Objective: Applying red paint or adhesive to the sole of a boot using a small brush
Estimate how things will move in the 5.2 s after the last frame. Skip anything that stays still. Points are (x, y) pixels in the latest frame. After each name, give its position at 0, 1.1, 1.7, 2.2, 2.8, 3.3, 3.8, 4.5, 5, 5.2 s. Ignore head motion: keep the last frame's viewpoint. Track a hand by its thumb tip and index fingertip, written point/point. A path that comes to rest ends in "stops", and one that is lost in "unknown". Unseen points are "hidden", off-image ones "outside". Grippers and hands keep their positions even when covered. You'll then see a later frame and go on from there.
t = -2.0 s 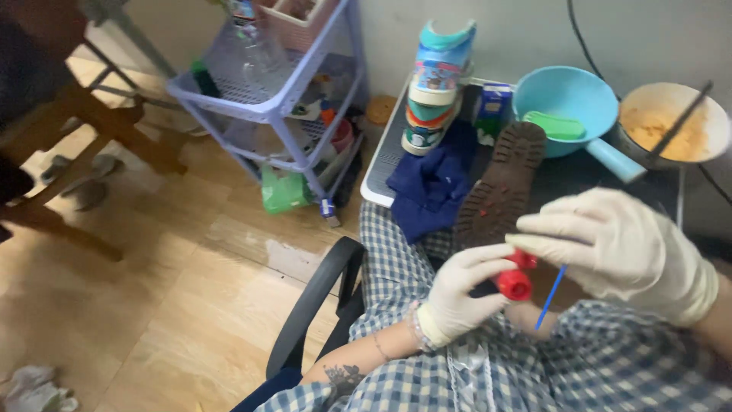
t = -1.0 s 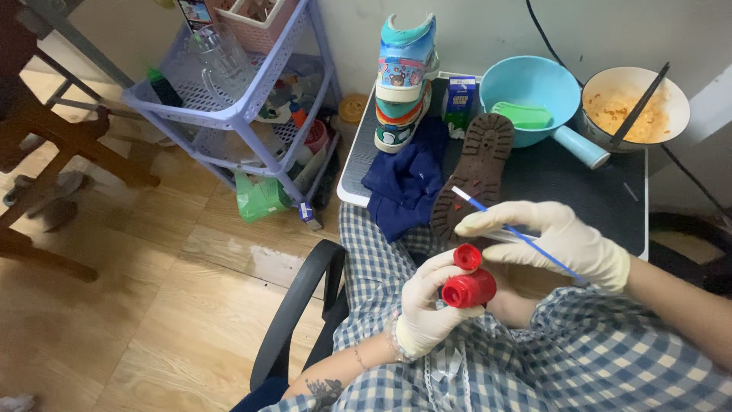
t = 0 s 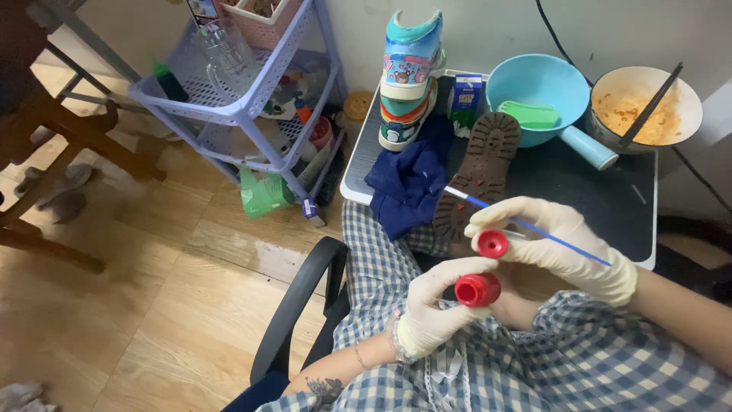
red squeeze bottle: (478, 290) (463, 276) (465, 285) (471, 283) (451, 276) (445, 271) (449, 258) (458, 263) stops
red nozzle cap: (492, 244) (485, 269) (495, 281) (506, 274) (486, 261) (475, 264) (478, 247) (490, 255) stops
small blue paintbrush: (527, 225) (521, 273) (509, 260) (504, 242) (505, 247) (506, 260) (502, 243) (521, 250) (518, 255) (518, 256)
left hand: (486, 309)/(483, 267) (485, 288)/(478, 254) (480, 295)/(481, 271) (478, 291)/(485, 271) (467, 292)/(464, 256) (467, 291)/(460, 256) (472, 275)/(461, 239) (481, 287)/(474, 241) (478, 287)/(470, 242) (474, 287)/(467, 243)
right hand: (496, 249)/(480, 221) (511, 265)/(477, 247) (520, 287)/(486, 271) (510, 295)/(484, 270) (491, 273)/(478, 251) (480, 282)/(458, 247) (483, 271)/(466, 232) (491, 280)/(475, 242) (484, 274)/(496, 268) (480, 280)/(481, 261)

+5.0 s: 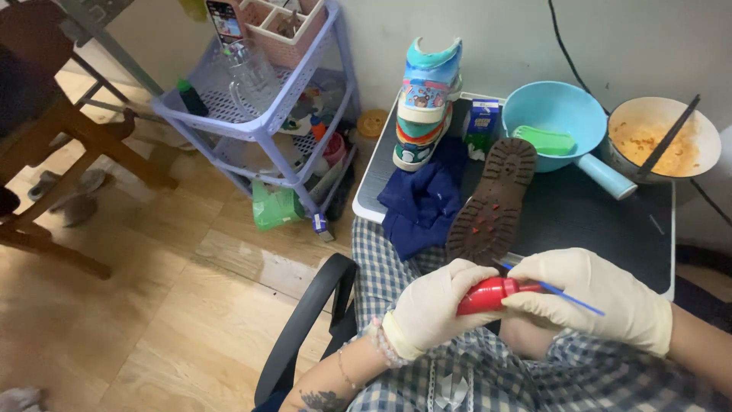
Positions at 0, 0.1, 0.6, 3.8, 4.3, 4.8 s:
red squeeze bottle: (482, 296) (477, 295) (484, 295) (209, 94) stops
red nozzle cap: (512, 288) (510, 288) (514, 288) (199, 74) stops
small blue paintbrush: (544, 286) (544, 288) (541, 288) hidden hidden (605, 198)
left hand: (503, 318)/(494, 271) (499, 318)/(492, 271) (503, 316)/(495, 271) (223, 104)/(203, 99) (216, 104)/(187, 101) (397, 226)/(383, 200)
right hand: (510, 305)/(520, 298) (505, 310)/(505, 290) (511, 300)/(518, 303) unknown

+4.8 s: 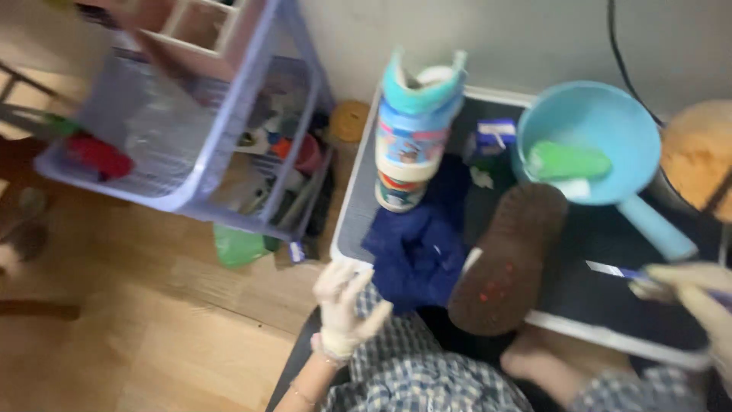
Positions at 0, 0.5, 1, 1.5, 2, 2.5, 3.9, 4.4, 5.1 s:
small blue paintbrush: (663, 282) (563, 320) (567, 321) (564, 327) (551, 338) (541, 348) (542, 348) (545, 346) (568, 340)
left hand: (388, 303)/(368, 272) (453, 339)/(444, 284) stops
right hand: (666, 286)/(641, 273) (544, 315)/(525, 295) (527, 337)/(528, 295) (523, 330)/(519, 305) (509, 336)/(509, 310) (519, 341)/(502, 318) (521, 344)/(504, 323) (517, 346)/(505, 317) (508, 340)/(526, 332)

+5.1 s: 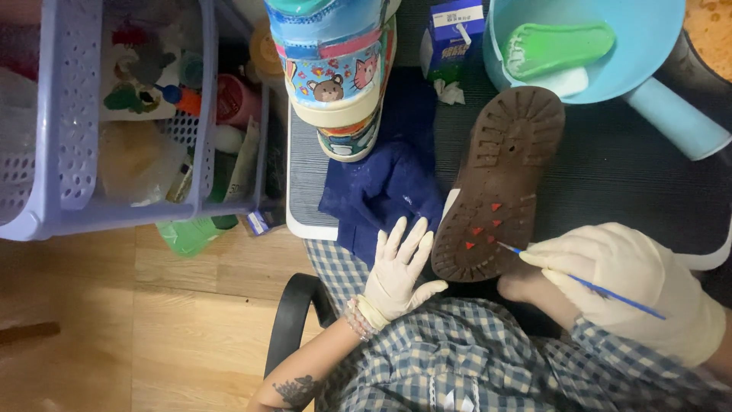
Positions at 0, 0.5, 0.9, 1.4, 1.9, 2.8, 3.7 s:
small blue paintbrush: (579, 280) (577, 276) (570, 275) (576, 270) (581, 269) (581, 275) (566, 245)
right hand: (509, 291)/(528, 276) (510, 293)/(527, 267) (507, 291)/(525, 267) (509, 291)/(523, 269) (523, 286)/(530, 250) (535, 281)/(528, 259) (566, 258)/(533, 221)

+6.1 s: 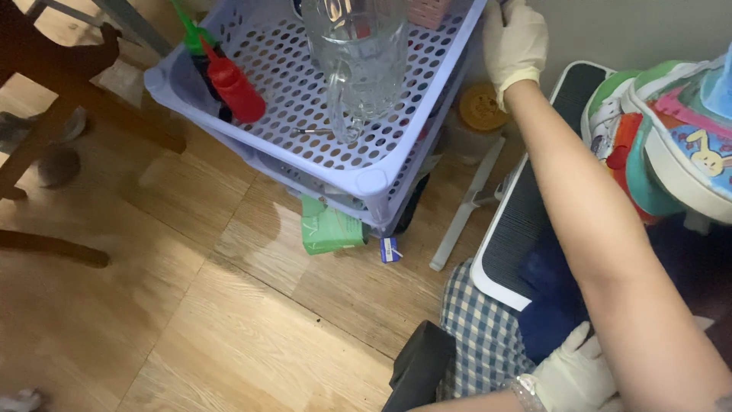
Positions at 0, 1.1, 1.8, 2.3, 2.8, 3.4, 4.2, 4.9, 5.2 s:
small blue paintbrush: hidden (498, 30) outside outside outside outside outside stops
right hand: (492, 2)/(500, 32) (496, 25)/(485, 35) outside outside outside outside outside stops

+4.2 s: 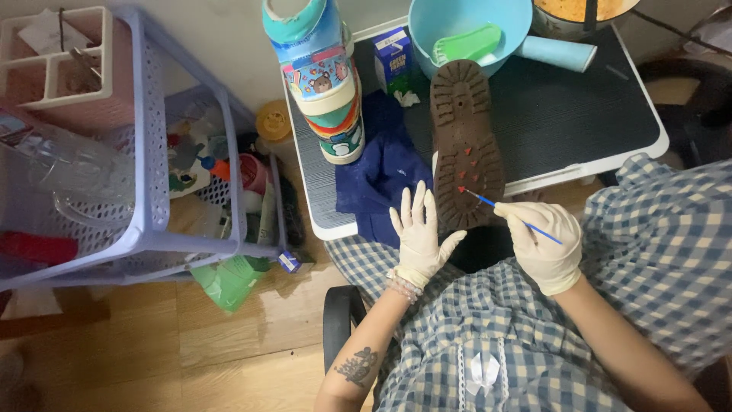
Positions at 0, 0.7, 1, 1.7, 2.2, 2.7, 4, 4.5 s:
small blue paintbrush: (514, 216) (512, 215) (512, 215) (511, 219) (511, 220) (512, 217) (456, 217) (221, 126)
left hand: (466, 235)/(430, 192) (465, 236)/(431, 193) (465, 235)/(430, 192) (465, 235)/(430, 192) (465, 235)/(430, 191) (465, 235)/(430, 192) (463, 240)/(435, 198) (483, 228)/(471, 198)
right hand: (503, 210)/(499, 209) (503, 208)/(499, 209) (504, 209)/(499, 210) (500, 213)/(497, 211) (501, 213)/(497, 212) (504, 210)/(501, 210) (448, 210)/(440, 211) (215, 132)/(206, 128)

